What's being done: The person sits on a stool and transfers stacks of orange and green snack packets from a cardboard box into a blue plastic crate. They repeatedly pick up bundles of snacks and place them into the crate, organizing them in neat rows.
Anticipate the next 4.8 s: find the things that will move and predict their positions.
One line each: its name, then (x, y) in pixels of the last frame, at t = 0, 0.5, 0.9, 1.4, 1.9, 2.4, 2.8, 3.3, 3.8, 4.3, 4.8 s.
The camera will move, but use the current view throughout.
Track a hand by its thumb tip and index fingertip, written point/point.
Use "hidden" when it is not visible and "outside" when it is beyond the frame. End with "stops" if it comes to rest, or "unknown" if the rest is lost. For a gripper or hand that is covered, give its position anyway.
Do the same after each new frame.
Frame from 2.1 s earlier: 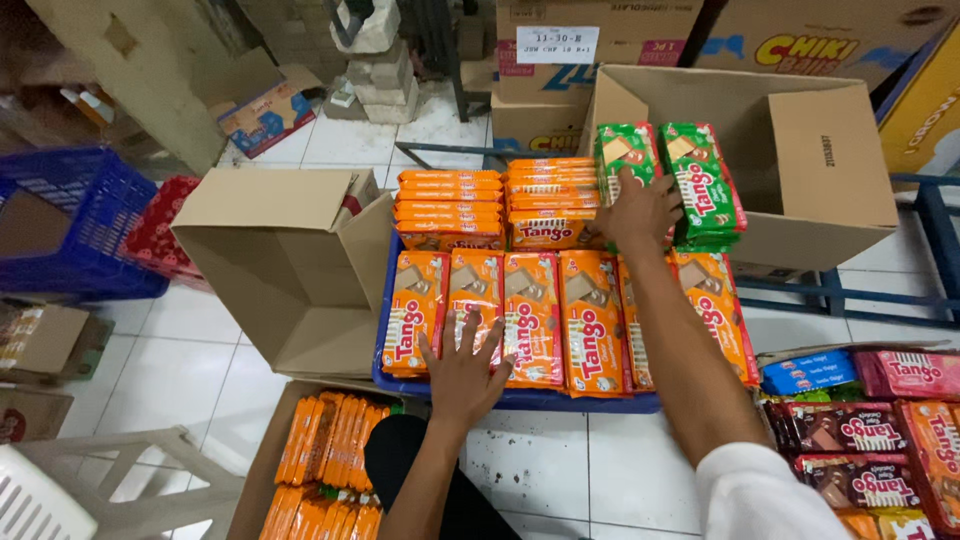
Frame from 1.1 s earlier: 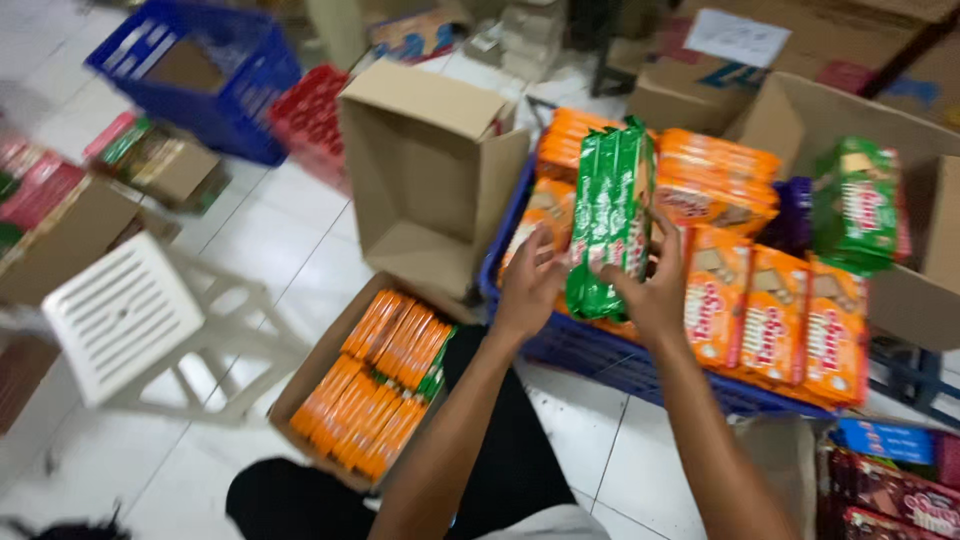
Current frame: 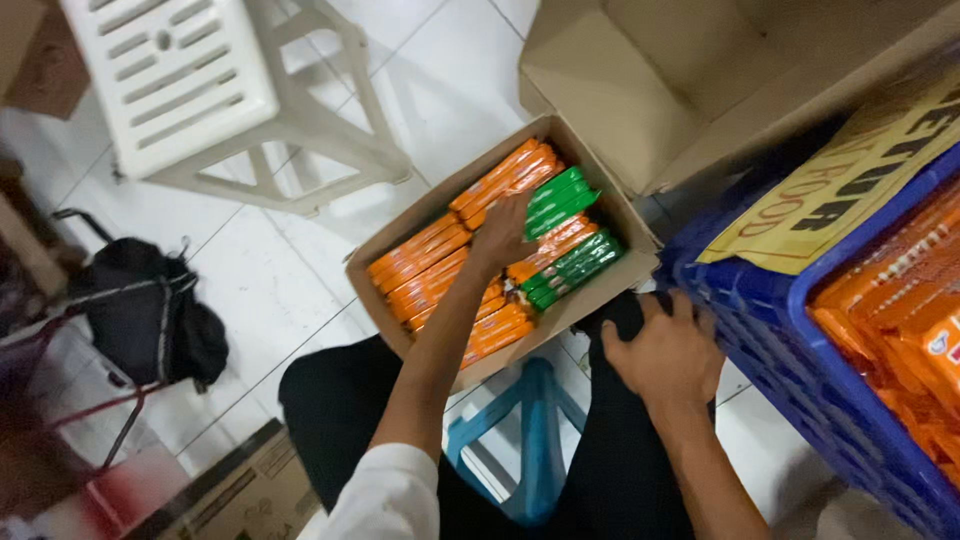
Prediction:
green Tango wafer bundle: (555, 201) (546, 198) (524, 205) stops
green Tango wafer bundle: outside outside outside outside outside outside outside outside hidden hidden (944, 478)
left hand: (536, 248)/(533, 189) (528, 235)/(517, 201) (520, 240)/(511, 198) (533, 242)/(530, 234) (746, 377)/(759, 352) outside outside outside outside outside (913, 517)/(833, 328)
right hand: (608, 323)/(642, 301) (611, 316)/(646, 296) (612, 318)/(644, 298) (614, 316)/(644, 294) (669, 396)/(680, 380) outside outside outside unknown

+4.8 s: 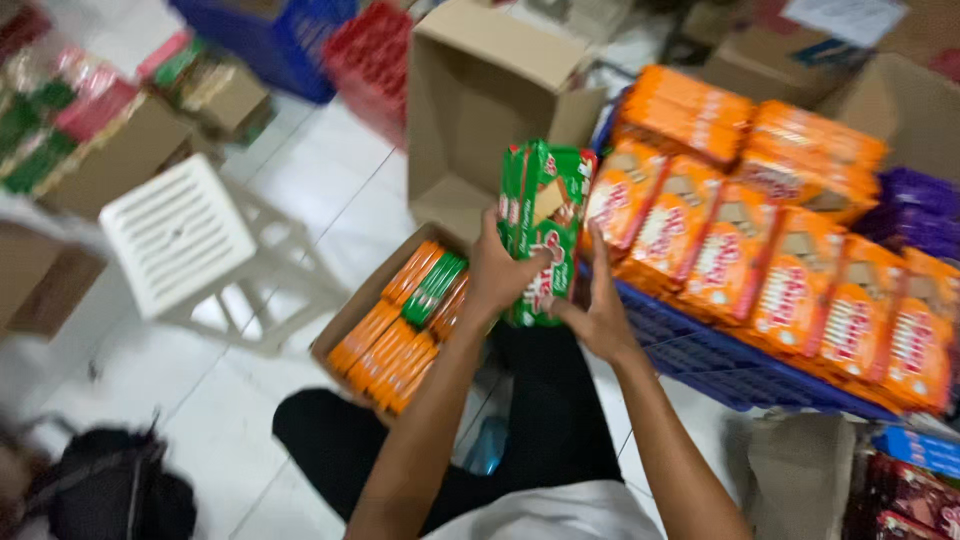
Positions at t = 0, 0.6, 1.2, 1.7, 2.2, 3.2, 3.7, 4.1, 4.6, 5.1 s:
green Tango wafer bundle: (543, 228) (455, 267) (462, 300) (457, 301) stops
orange Tango wafer bundle: (619, 195) (619, 195) (619, 195) (619, 195) (619, 195) (610, 196) (609, 198) (608, 193) (483, 226) (446, 253)
left hand: (555, 255)/(512, 210) (461, 293)/(436, 271) (464, 326)/(447, 295) (459, 330)/(443, 296) (480, 321)/(474, 305) (510, 358)/(506, 342) (500, 361)/(496, 345) (498, 338)/(494, 322) (505, 242)/(470, 221) (458, 285)/(426, 258)
right hand: (541, 302)/(591, 220) (498, 339)/(508, 316) (500, 327)/(513, 312) (498, 327)/(512, 312) (501, 329)/(516, 313) (568, 260)/(565, 225) (568, 211)/(598, 174) (598, 187)/(621, 148) (485, 276)/(509, 220) (508, 319)/(523, 290)

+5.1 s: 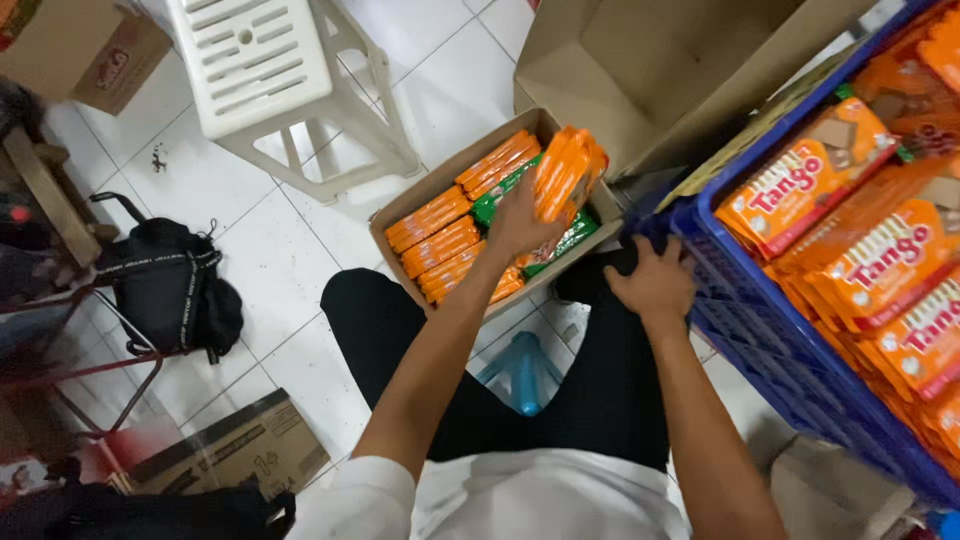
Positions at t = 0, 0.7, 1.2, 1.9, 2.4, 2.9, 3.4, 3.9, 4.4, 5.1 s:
orange Tango wafer bundle: (567, 174) (563, 227) (561, 222) (555, 238) stops
orange Tango wafer bundle: (885, 258) (885, 258) (885, 258) (885, 258) (885, 258) (919, 235) (898, 237) outside (710, 213) (527, 204)
left hand: (567, 218)/(537, 168) (556, 261)/(549, 217) (555, 252)/(544, 216) (544, 261)/(547, 237) (637, 264)/(675, 231) (713, 278)/(759, 231) (690, 282)/(745, 234) (697, 279)/(734, 221) (710, 290)/(668, 165) (527, 245)/(498, 190)
right hand: (606, 270)/(636, 241) (596, 245)/(621, 235) (598, 240)/(620, 229) (594, 249)/(618, 242) (669, 279)/(683, 270) (815, 240)/(940, 238) (794, 237)/(922, 212) (949, 287)/outside (644, 277)/(742, 233) (603, 285)/(638, 247)

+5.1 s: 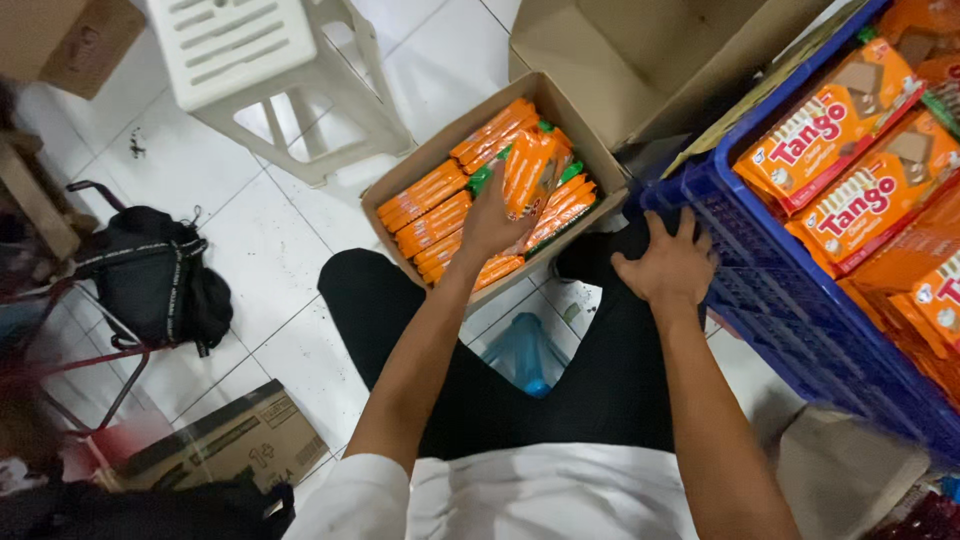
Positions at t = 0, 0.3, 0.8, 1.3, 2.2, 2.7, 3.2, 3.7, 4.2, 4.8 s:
orange Tango wafer bundle: (533, 172) (564, 188) (577, 205) (577, 202) (565, 212) stops
orange Tango wafer bundle: (927, 293) (927, 293) (927, 293) (927, 293) outside outside outside outside (872, 116) (566, 108)
left hand: (532, 217)/(501, 159) (552, 228)/(545, 172) (572, 240)/(567, 194) (565, 246)/(565, 189) (735, 267)/(789, 227) (719, 269)/(794, 229) (711, 272)/(792, 229) (777, 238)/(790, 214) (883, 224)/(844, 53) (565, 168)/(524, 90)
right hand: (614, 256)/(650, 215) (618, 247)/(649, 215) (623, 241)/(654, 211) (621, 238)/(652, 211) (903, 259)/(937, 249) (867, 241)/outside (904, 241)/outside outside (735, 228)/(879, 164) (593, 250)/(624, 210)

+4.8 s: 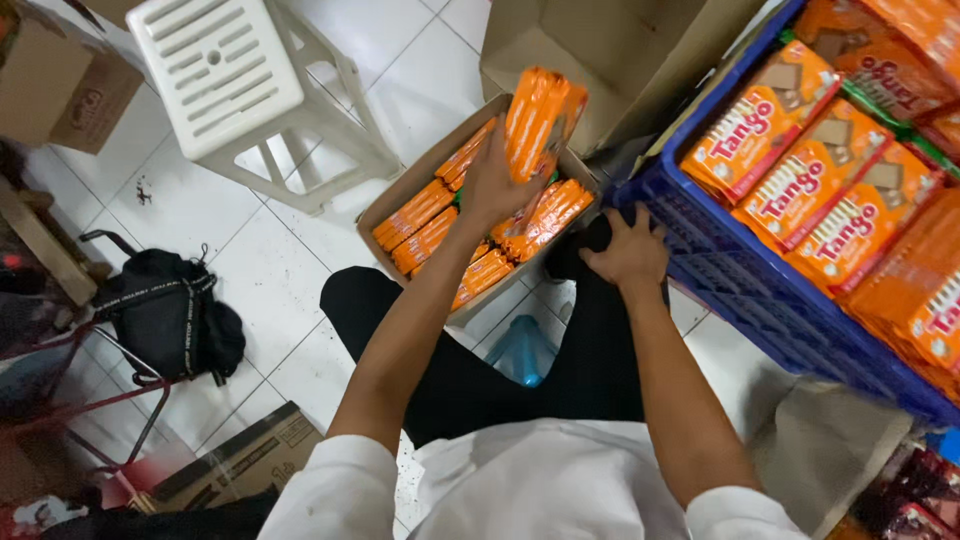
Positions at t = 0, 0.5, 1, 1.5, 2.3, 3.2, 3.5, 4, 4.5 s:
orange Tango wafer bundle: (540, 127) (534, 178) (541, 182) (538, 183) (527, 190) stops
orange Tango wafer bundle: outside outside outside outside outside outside outside outside (886, 155)
left hand: (545, 181)/(501, 114) (541, 208)/(517, 168) (537, 210)/(524, 172) (555, 214)/(545, 179) (551, 247)/(560, 222) (726, 283)/(782, 245) (716, 289)/(781, 247) (782, 275)/(802, 236) (837, 251)/(829, 119)
right hand: (581, 252)/(606, 212) (583, 231)/(610, 211) (587, 226)/(614, 206) (586, 223)/(614, 205) (612, 229)/(626, 210) (860, 285)/(935, 273) (868, 273)/outside outside (740, 226)/(889, 161)

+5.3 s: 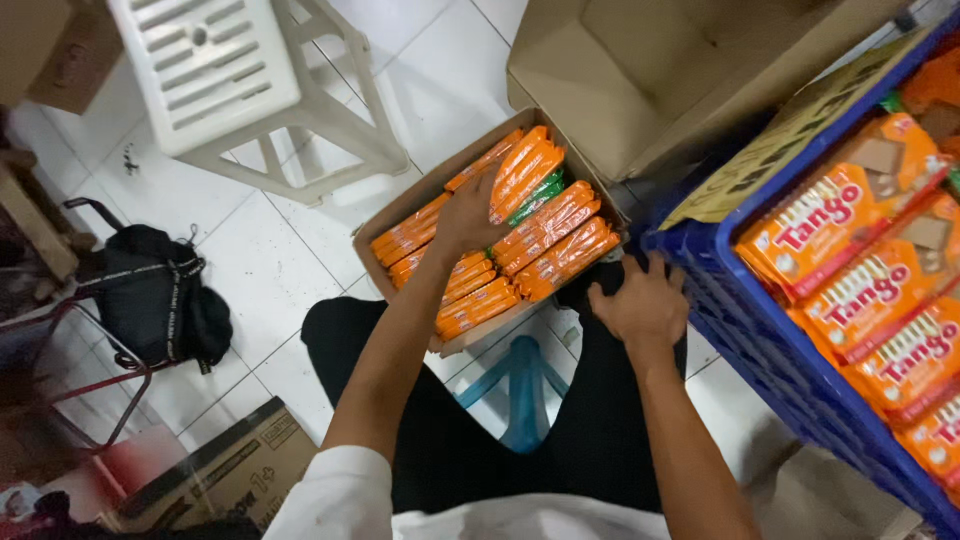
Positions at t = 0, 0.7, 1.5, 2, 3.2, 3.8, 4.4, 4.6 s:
orange Tango wafer bundle: (522, 172) (535, 191) (529, 195) stops
orange Tango wafer bundle: outside outside outside outside outside outside (767, 252) (622, 208)
left hand: (510, 228)/(501, 165) (549, 227)/(523, 176) (561, 242)/(554, 200) (659, 260)/(689, 234) (783, 403)/(873, 375) outside (783, 339)/(738, 191) (636, 267)/(575, 158)
right hand: (591, 287)/(623, 260) (592, 273)/(623, 256) (589, 273)/(617, 261) (639, 319)/(652, 292) outside outside (825, 369)/(928, 303) (643, 272)/(658, 247)

